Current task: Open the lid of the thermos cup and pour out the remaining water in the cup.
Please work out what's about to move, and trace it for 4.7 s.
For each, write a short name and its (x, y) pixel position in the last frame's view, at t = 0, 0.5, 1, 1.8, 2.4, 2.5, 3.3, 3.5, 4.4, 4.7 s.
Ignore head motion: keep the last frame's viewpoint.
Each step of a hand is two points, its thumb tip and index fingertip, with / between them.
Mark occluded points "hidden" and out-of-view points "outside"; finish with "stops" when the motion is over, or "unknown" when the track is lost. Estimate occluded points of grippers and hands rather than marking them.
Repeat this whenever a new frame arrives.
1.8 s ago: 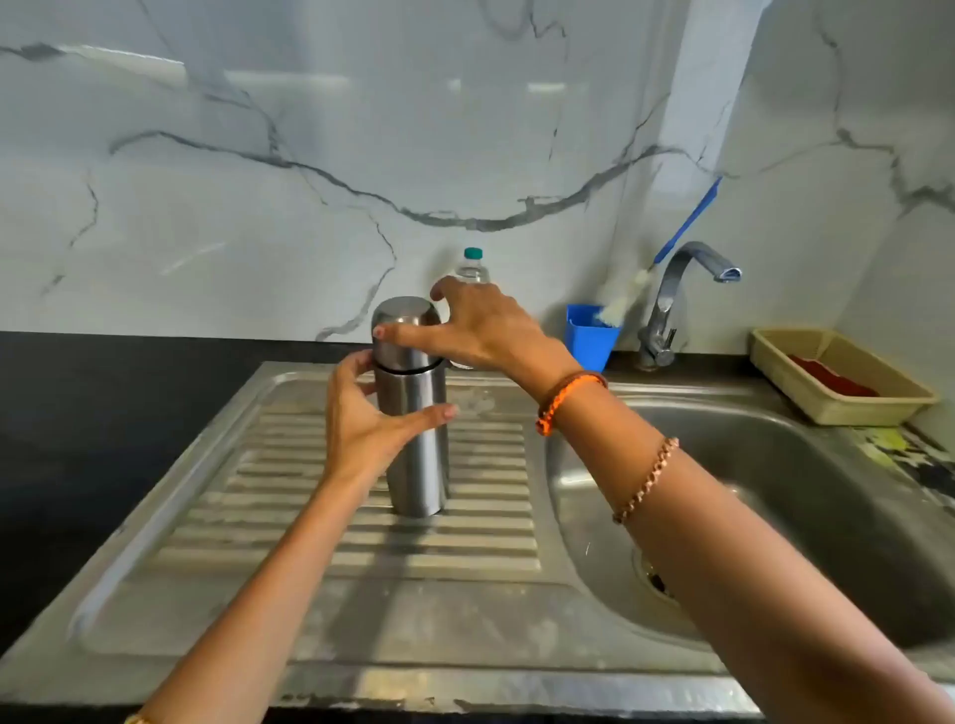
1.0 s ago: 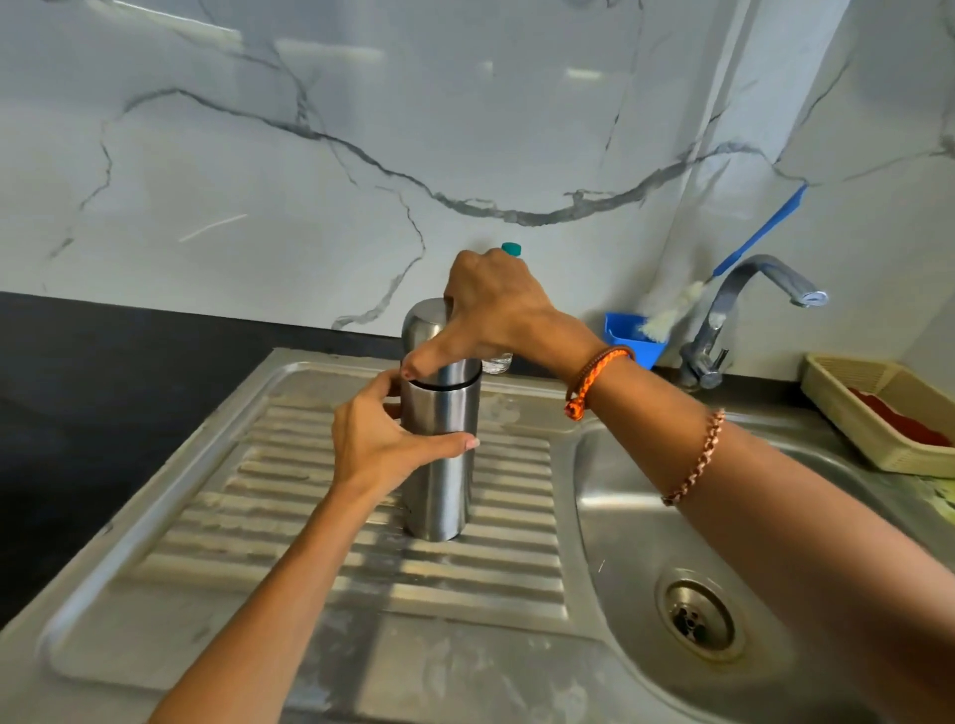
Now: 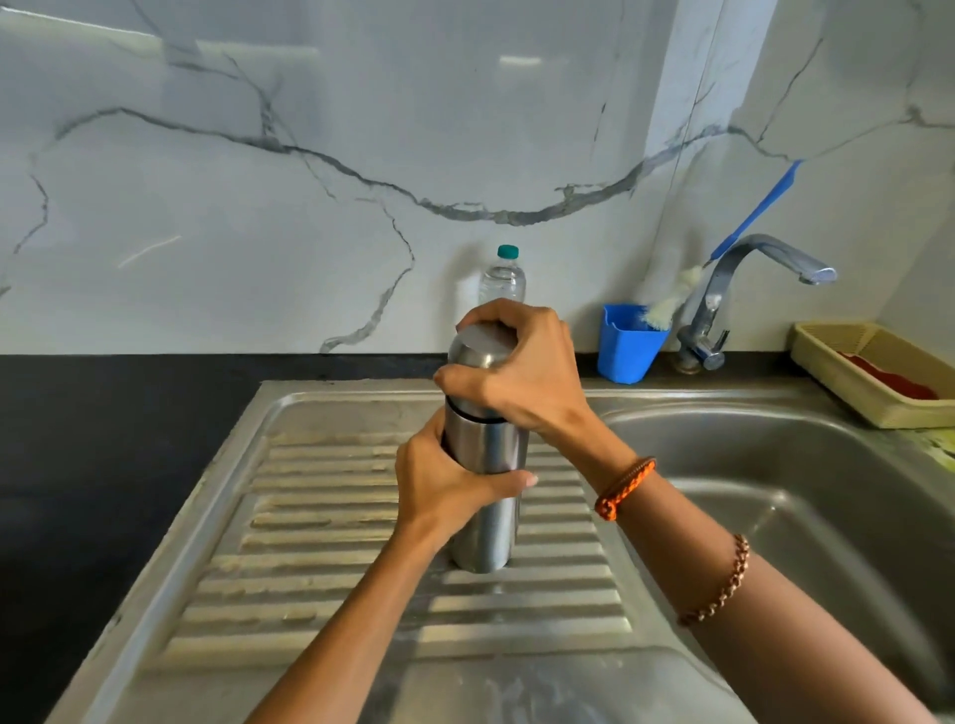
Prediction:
steel cup-shaped thermos lid: (483, 369) (498, 380) (500, 384) (501, 383) (510, 310) (537, 282) (533, 436) (531, 439) hidden hidden
left hand: (532, 477)/(481, 423) (535, 499)/(488, 412) (537, 482)/(474, 409) (539, 482)/(469, 406) (538, 487)/(470, 411) (535, 486)/(470, 411) (542, 492)/(473, 416) (544, 489)/(474, 415) (544, 473)/(465, 412) (548, 479)/(470, 414)
right hand: (436, 368)/(451, 333) (477, 368)/(483, 271) (517, 430)/(421, 375) (412, 344)/(524, 372) (565, 331)/(469, 305) (577, 341)/(519, 250) (502, 468)/(524, 423) (505, 479)/(524, 417) (444, 367)/(523, 346) (462, 396)/(502, 361)

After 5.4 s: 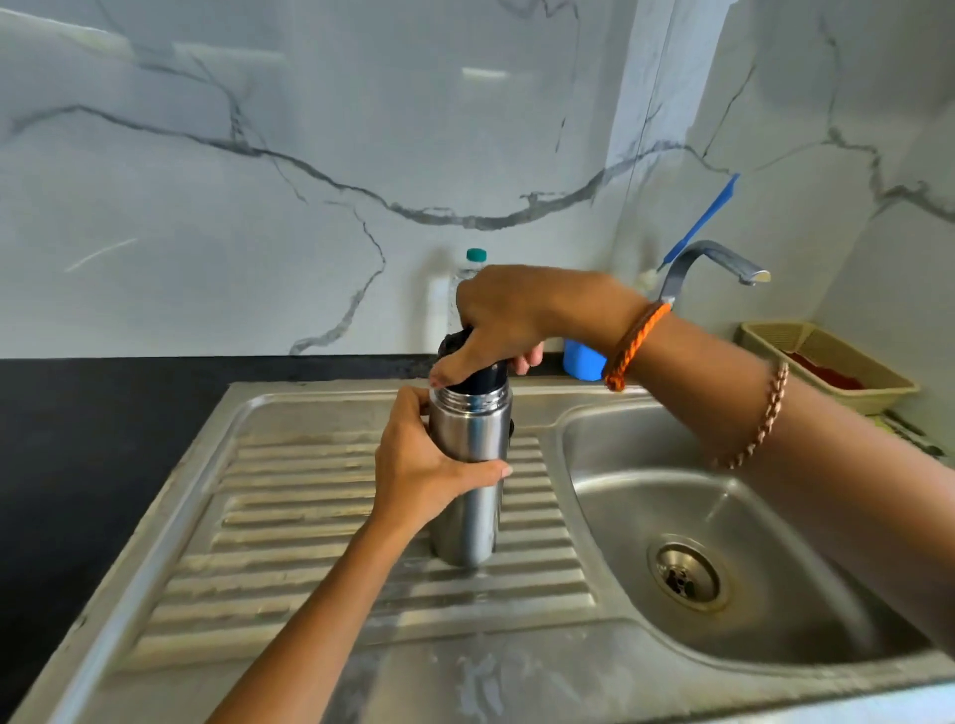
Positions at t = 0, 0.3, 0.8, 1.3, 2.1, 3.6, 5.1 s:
stainless steel thermos body: (467, 475) (467, 476) (467, 474) (469, 457) (469, 457) (749, 492) (712, 509)
black thermos stopper: (475, 366) (466, 360) (468, 348) (560, 343) (514, 478) stops
left hand: (509, 468)/(447, 406) (510, 471)/(446, 412) (509, 472)/(448, 413) (508, 468)/(446, 406) (507, 473)/(446, 412) (755, 575)/(693, 517) (736, 561)/(680, 534)
right hand: (428, 378)/(490, 362) (474, 387)/(409, 341) (500, 372)/(433, 359) (558, 378)/(551, 324) (515, 495)/(532, 435) (768, 416)/(775, 450) (721, 447)/(729, 475)

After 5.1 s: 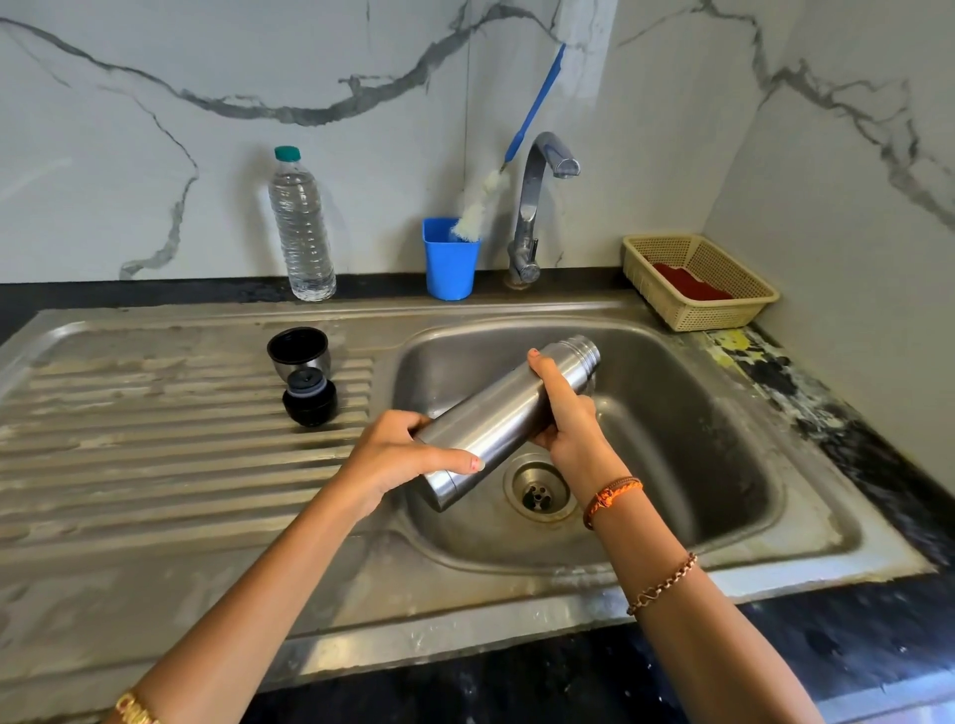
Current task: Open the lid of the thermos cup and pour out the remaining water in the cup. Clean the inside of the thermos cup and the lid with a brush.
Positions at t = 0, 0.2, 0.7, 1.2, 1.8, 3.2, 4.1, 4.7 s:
stainless steel thermos body: (500, 421) (502, 421) (506, 425) (506, 428) (521, 409) (279, 378) (205, 377) (234, 228)
left hand: (489, 468)/(458, 446) (488, 462)/(459, 443) (496, 459)/(462, 444) (507, 444)/(447, 440) (545, 398)/(490, 378) (328, 471)/(268, 386) (255, 426)/(176, 361) (306, 290)/(236, 236)
right hand: (522, 358)/(544, 389) (526, 358)/(545, 388) (530, 362)/(548, 393) (534, 368)/(534, 402) (562, 372)/(536, 406) (188, 367)/(282, 288) (396, 300)/(398, 275) (457, 145)/(446, 136)

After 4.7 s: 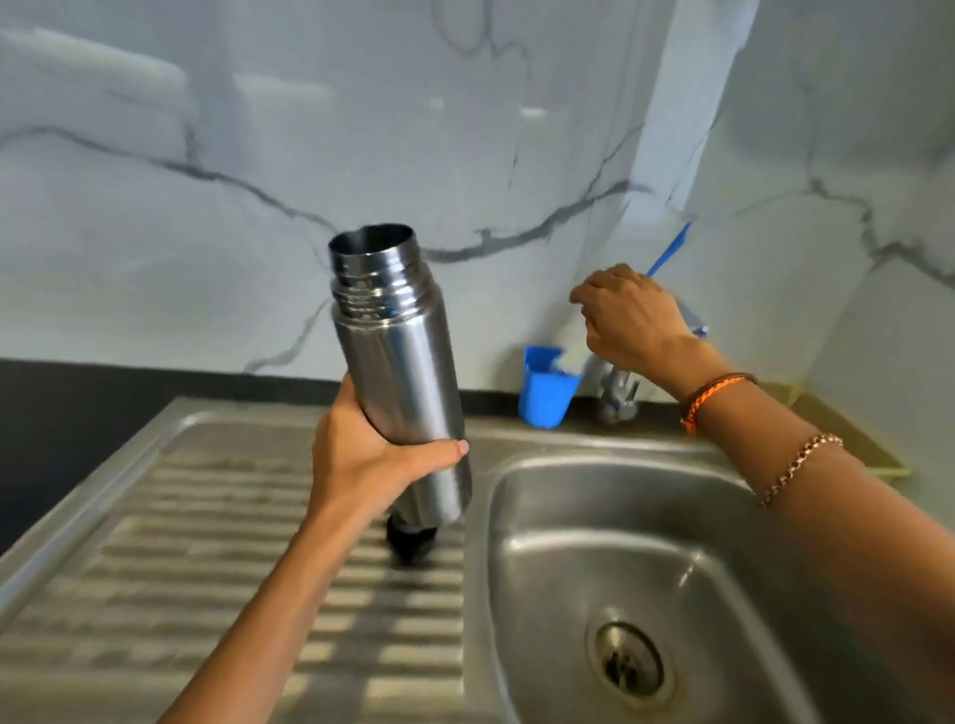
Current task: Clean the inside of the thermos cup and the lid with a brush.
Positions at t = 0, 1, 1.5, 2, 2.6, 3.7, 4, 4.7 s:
stainless steel thermos body: (406, 381) (489, 371) (486, 364) (471, 376) (396, 384) (375, 377) (377, 396) (421, 348)
blue and white bottle brush: (630, 296) (611, 274) (677, 251) (764, 359) (699, 524) (679, 548) (645, 542) (554, 553)
left hand: (467, 449)/(399, 381) (534, 412)/(476, 364) (533, 415)/(464, 362) (508, 435)/(438, 354) (397, 427)/(395, 344) (373, 411)/(402, 339) (365, 431)/(409, 363) (425, 361)/(473, 334)
right hand: (594, 306)/(580, 293) (641, 241)/(634, 234) (737, 220)/(734, 218) (782, 453)/(758, 442) (759, 577)/(747, 581) (757, 582)/(754, 588) (712, 558)/(713, 580) (583, 588)/(607, 665)

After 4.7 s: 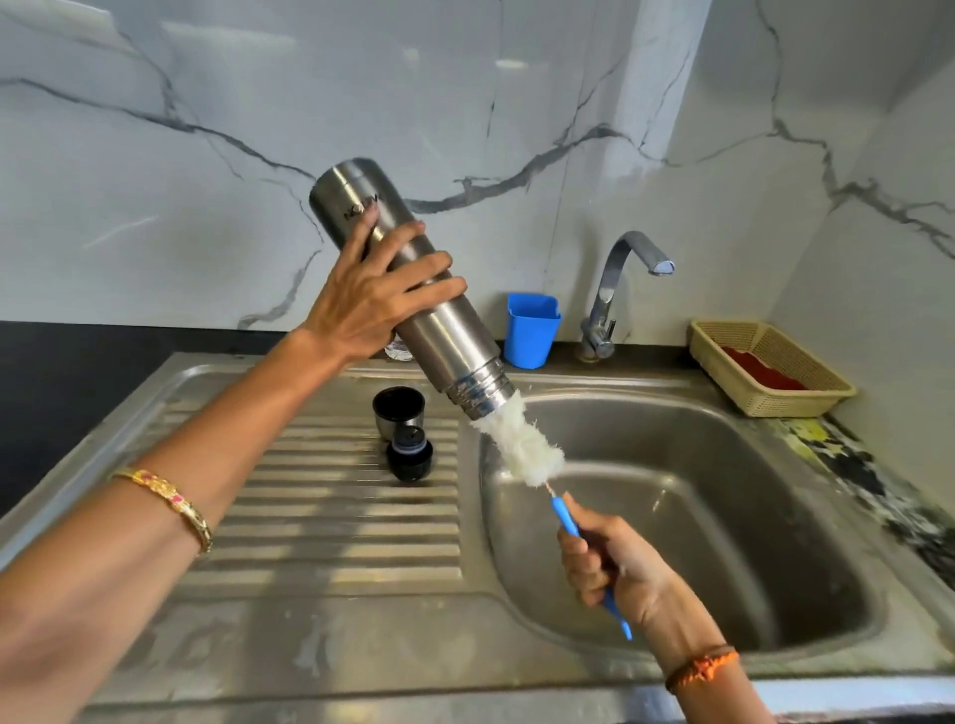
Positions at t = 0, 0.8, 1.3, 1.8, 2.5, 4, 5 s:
stainless steel thermos body: (409, 284) (437, 278) (452, 265) (510, 276) (515, 274) (507, 301) (486, 291)
blue and white bottle brush: (534, 463) (559, 491) (616, 406) (596, 368) (579, 379) (578, 396) (570, 387)
left hand: (413, 297)/(456, 269) (474, 302)/(463, 298) (498, 259)/(479, 275) (558, 268)/(535, 282) (556, 274)/(548, 272) (546, 299)/(541, 301) (525, 289)/(523, 288)
right hand: (560, 491)/(580, 544) (583, 526)/(587, 570) (685, 456)/(674, 478) (629, 419)/(627, 444) (600, 415)/(622, 445) (608, 425)/(612, 476) (606, 424)/(614, 469)

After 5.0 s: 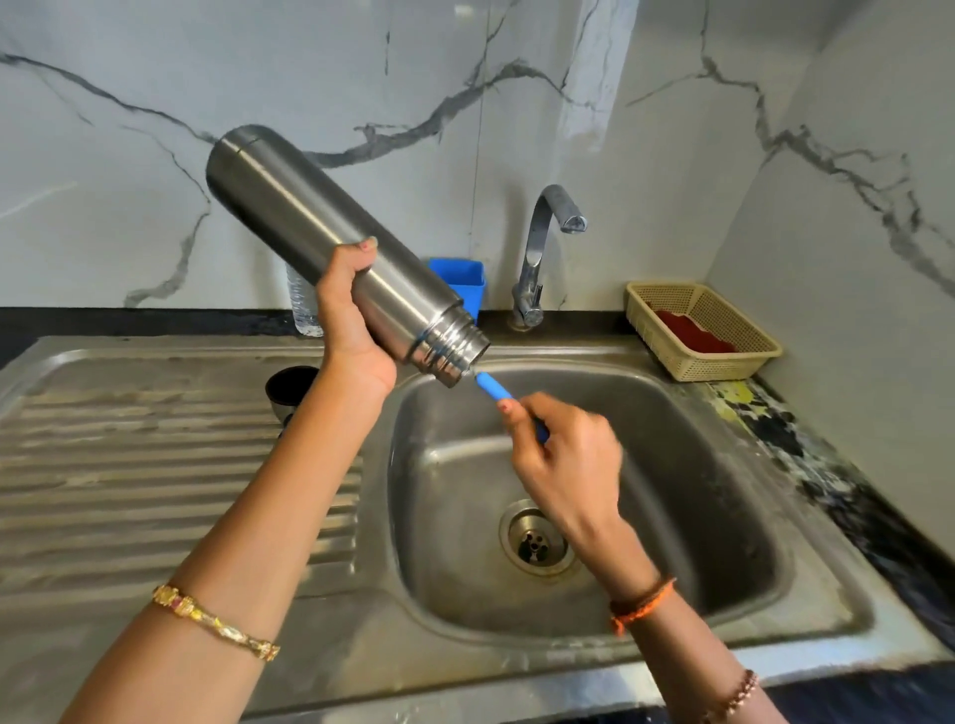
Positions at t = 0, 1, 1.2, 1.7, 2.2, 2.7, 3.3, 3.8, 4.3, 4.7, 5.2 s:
stainless steel thermos body: (343, 252) (310, 241) (322, 241) (314, 254) (303, 241) (295, 242) (292, 240) (316, 257) (292, 250) (300, 245) (300, 229)
blue and white bottle brush: (457, 361) (469, 376) (462, 395) (465, 387) (455, 386) (454, 371) (472, 375) (481, 386) (466, 390) (467, 391) (475, 376)
left hand: (388, 249)/(394, 249) (363, 235)/(357, 239) (367, 240)/(365, 240) (354, 238)/(354, 244) (346, 236)/(349, 235) (335, 226)/(340, 232) (343, 232)/(343, 233) (355, 241)/(355, 243) (329, 238)/(332, 235) (342, 233)/(342, 235) (345, 219)/(344, 227)
right hand: (494, 402)/(507, 451) (518, 406)/(515, 449) (511, 412)/(512, 469) (506, 391)/(503, 453) (506, 419)/(510, 461) (503, 402)/(518, 452) (521, 401)/(534, 458) (545, 400)/(557, 455) (531, 404)/(570, 458) (513, 407)/(516, 466) (528, 421)/(539, 470)

